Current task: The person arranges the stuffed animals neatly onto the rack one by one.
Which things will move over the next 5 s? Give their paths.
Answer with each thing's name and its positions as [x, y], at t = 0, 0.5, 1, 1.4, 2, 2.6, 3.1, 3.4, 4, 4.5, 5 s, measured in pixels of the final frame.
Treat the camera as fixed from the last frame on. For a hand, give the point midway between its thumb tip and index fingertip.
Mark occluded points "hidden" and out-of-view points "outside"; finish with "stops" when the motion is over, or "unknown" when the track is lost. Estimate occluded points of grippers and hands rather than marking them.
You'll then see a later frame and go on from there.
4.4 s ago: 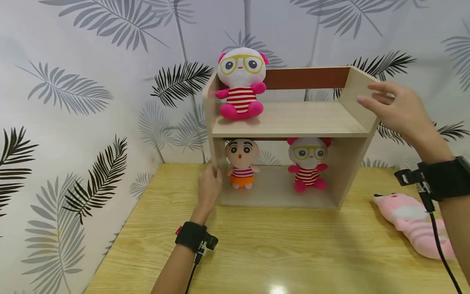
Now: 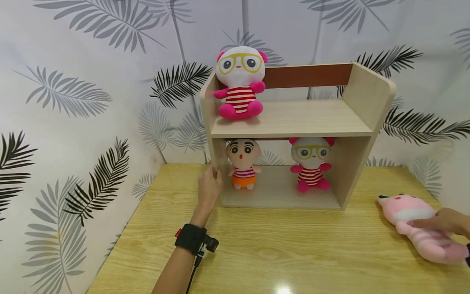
light pink frog plush with heart nostrils: hidden [418, 225] [417, 203] [414, 187] [416, 170] [419, 149] [418, 133] [409, 123] [385, 99] [367, 91] [349, 87]

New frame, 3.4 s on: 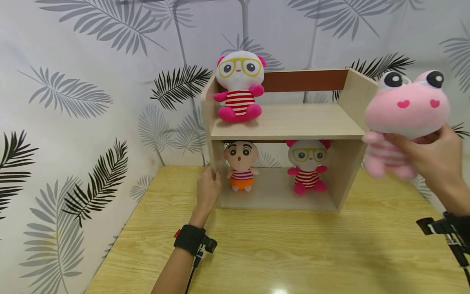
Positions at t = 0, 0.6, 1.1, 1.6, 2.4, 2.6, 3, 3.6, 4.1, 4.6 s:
light pink frog plush with heart nostrils: [402, 127] [379, 103] [362, 95] [345, 92] [332, 78] [331, 78] [328, 78] [325, 78] [320, 81] [321, 81]
right hand: [385, 128] [366, 105] [351, 97] [335, 92] [325, 80] unknown

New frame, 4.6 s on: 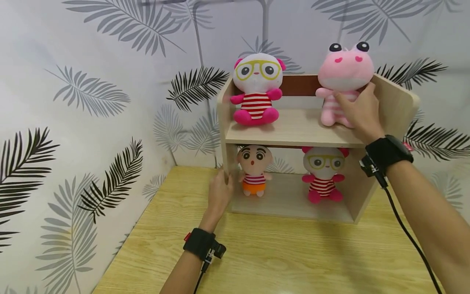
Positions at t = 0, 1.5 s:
right hand: [341, 91] [367, 130]

